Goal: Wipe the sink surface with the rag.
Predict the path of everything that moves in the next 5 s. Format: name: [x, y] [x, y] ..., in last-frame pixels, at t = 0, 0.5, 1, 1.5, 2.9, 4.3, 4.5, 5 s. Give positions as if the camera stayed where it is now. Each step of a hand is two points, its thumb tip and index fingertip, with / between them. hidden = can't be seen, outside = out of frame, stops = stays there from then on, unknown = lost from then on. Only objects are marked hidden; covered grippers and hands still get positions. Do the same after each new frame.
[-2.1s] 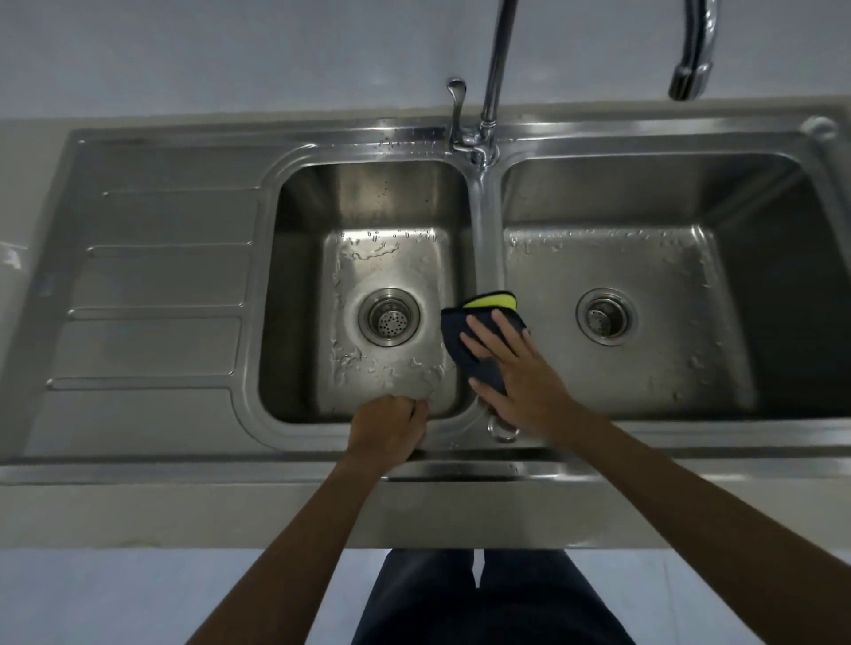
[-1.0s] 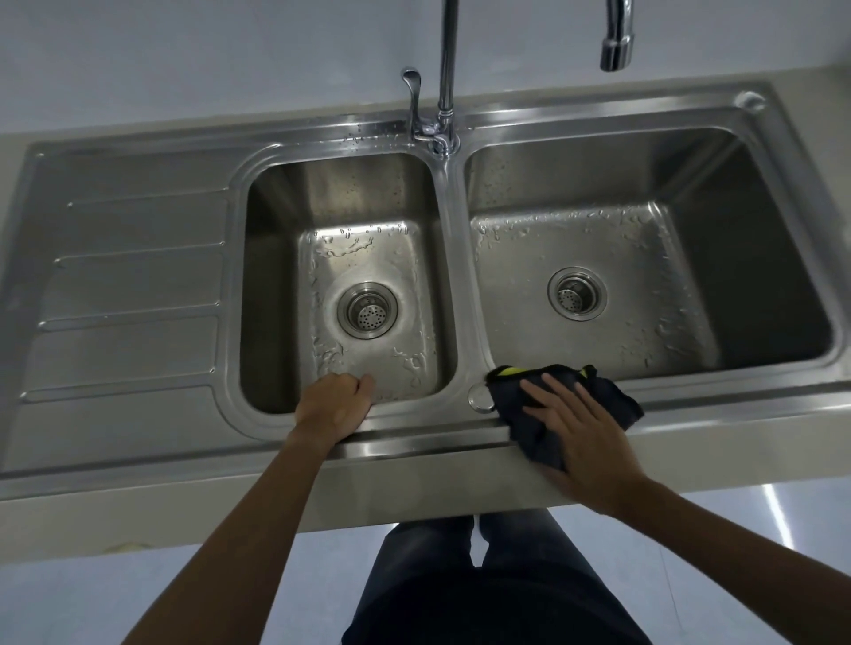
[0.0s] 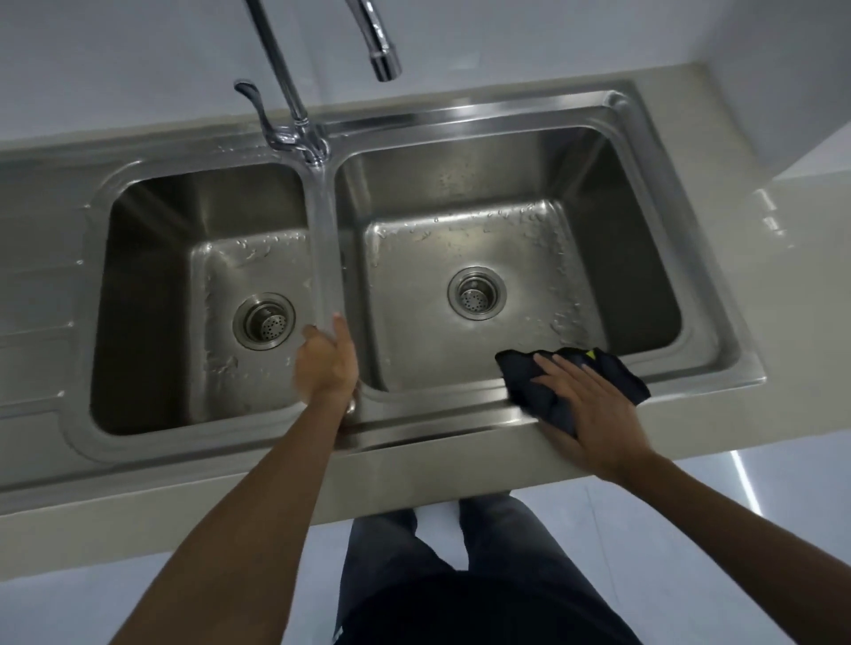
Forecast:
dark blue and yellow rag: [565, 382] [458, 401] [675, 360] [597, 377] [633, 369] [662, 196] [648, 169] [642, 154]
left hand: [334, 313]/[316, 336] [331, 306]/[307, 333] [334, 274]/[314, 298] [334, 274]/[312, 297] [335, 274]/[313, 297] [330, 225]/[307, 247] stops
right hand: [538, 414]/[533, 385] [444, 442]/[421, 408] [643, 385]/[630, 361] [574, 415]/[554, 378] [614, 391]/[620, 373] [624, 219]/[647, 186] [613, 189]/[637, 157] [608, 177]/[633, 139]

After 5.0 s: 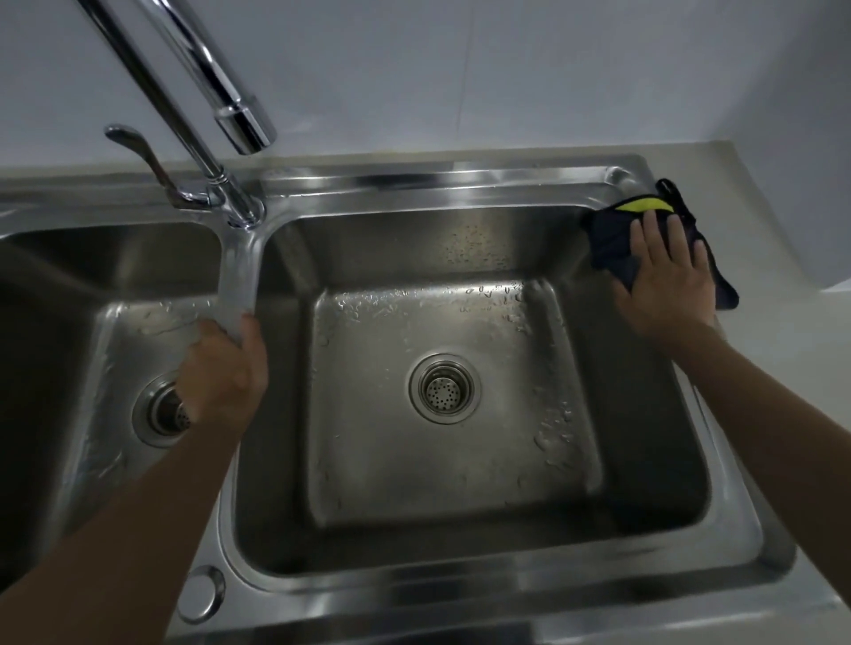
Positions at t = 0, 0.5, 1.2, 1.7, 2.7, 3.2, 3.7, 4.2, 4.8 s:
dark blue and yellow rag: [654, 247] [644, 212] [470, 190] [592, 196] [374, 192] [294, 202] [232, 248] [206, 366] [176, 500]
left hand: [240, 314]/[219, 338] [244, 317]/[222, 329] [241, 313]/[220, 333] [240, 314]/[220, 335] [243, 308]/[224, 334] [206, 341]/[226, 366] [194, 420]/[229, 443] outside outside
right hand: [611, 273]/[642, 227] [610, 244]/[637, 203] [458, 238]/[465, 183] [548, 202]/[593, 177] [381, 241]/[361, 180] [276, 246]/[274, 196] [217, 290]/[217, 238] [173, 427]/[213, 355] [136, 575]/[170, 487]

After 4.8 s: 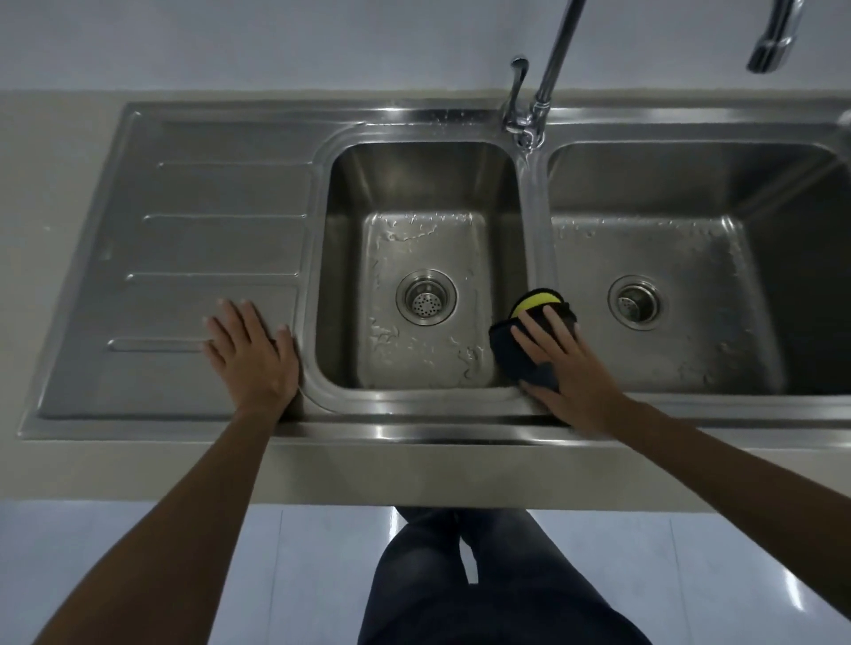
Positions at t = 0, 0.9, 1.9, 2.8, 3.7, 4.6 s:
dark blue and yellow rag: [532, 336] [451, 408] [268, 391] [175, 385] [189, 303] [206, 302]
left hand: [281, 331]/[243, 311] [277, 328]/[240, 304] [132, 328]/[106, 298] [81, 288]/[97, 292] [70, 270]/[84, 239] [50, 262]/[66, 235]
right hand: [516, 378]/[513, 332] [436, 445]/[419, 413] [238, 453]/[236, 410] [146, 445]/[153, 403] [156, 351]/[160, 306] [162, 339]/[181, 289]

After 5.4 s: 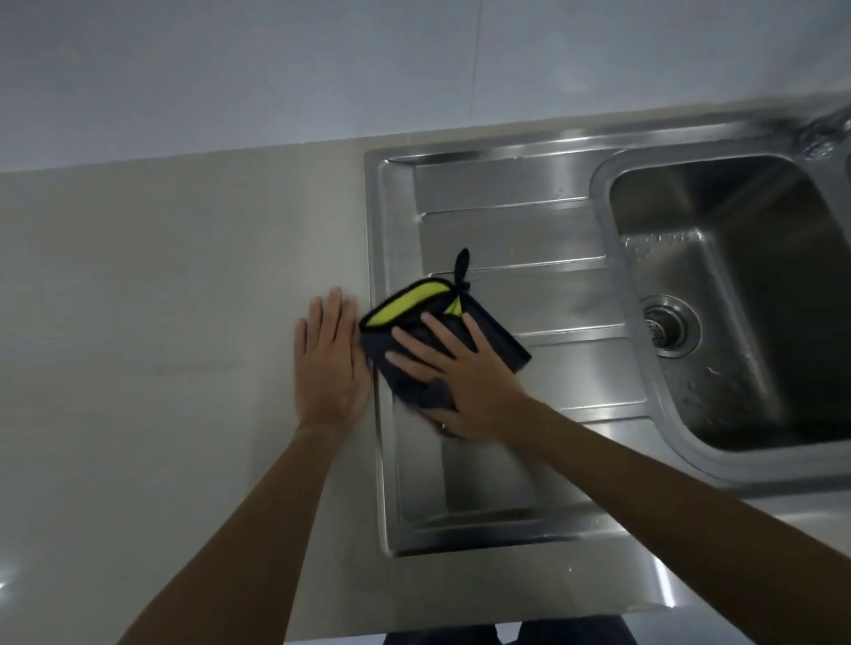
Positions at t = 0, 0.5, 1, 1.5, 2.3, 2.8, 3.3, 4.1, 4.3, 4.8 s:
dark blue and yellow rag: [436, 339] [584, 300] [502, 299] [520, 276] [489, 185] [462, 181] [554, 207] [551, 297] [601, 327] [629, 157]
left hand: [355, 336]/[348, 301] [385, 264]/[370, 245] [390, 265]/[365, 230] [389, 262]/[366, 228] [391, 263]/[366, 230] [390, 263]/[368, 229] [390, 262]/[368, 230] [392, 264]/[368, 235] [409, 263]/[389, 234] [538, 228]/[506, 200]
right hand: [416, 406]/[393, 354] [537, 325]/[547, 280] [467, 344]/[464, 294] [473, 304]/[481, 259] [455, 210]/[456, 175] [419, 203]/[430, 161] [506, 216]/[530, 177] [515, 343]/[517, 292] [567, 372]/[567, 317] [594, 184]/[615, 140]

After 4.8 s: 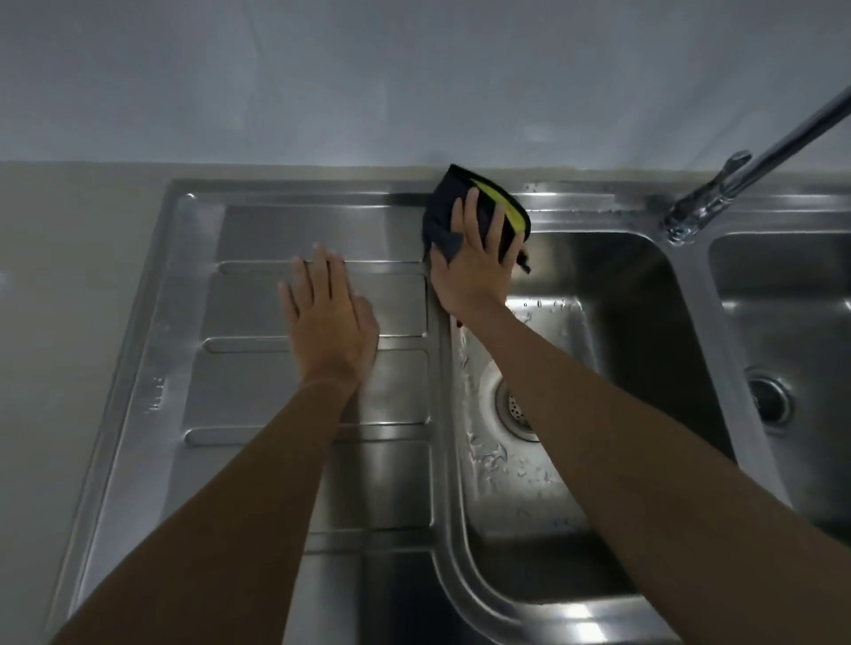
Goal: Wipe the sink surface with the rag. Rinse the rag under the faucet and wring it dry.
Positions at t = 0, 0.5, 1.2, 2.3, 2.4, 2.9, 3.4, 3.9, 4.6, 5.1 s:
dark blue and yellow rag: [475, 219] [592, 217] [558, 206] [432, 313] [435, 372] [435, 459] [572, 608] [774, 577] outside outside
left hand: [355, 293]/[329, 255] [355, 292]/[329, 253] [352, 291]/[329, 251] [317, 337]/[309, 301] [317, 394]/[302, 347] [324, 461]/[307, 407] [381, 467]/[346, 414] [491, 448]/[450, 406] [762, 237]/[745, 203] [700, 178]/[699, 161]
right hand: [434, 245]/[462, 198] [542, 222]/[595, 200] [502, 216]/[530, 172] [410, 360]/[423, 300] [406, 422]/[425, 358] [400, 539]/[419, 442] outside/[528, 584] [779, 643]/[717, 566] outside outside

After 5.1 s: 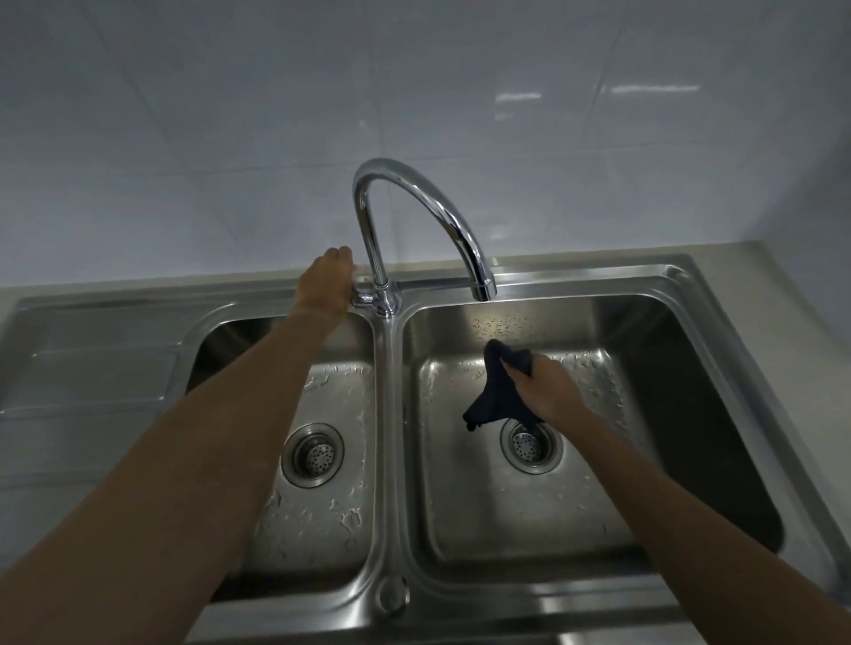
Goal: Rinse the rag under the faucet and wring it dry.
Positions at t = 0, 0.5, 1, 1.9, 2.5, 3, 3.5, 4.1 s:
dark blue and yellow rag: [503, 386] [483, 379] [479, 375] [481, 392] [495, 386] [502, 379] [506, 391] [493, 374]
left hand: [340, 276]/[343, 264] [340, 256]/[337, 253] [332, 260]/[336, 252] [456, 346]/[488, 372] [490, 348]/[501, 353] [482, 364]/[495, 355] [473, 388]/[501, 373] [473, 366]/[478, 364]
right hand: [499, 355]/[506, 378] [493, 365]/[486, 347] [492, 365]/[490, 347] [498, 436]/[474, 392] [515, 378]/[525, 365] [514, 394]/[530, 357] [512, 409]/[513, 358] [503, 380]/[511, 357]

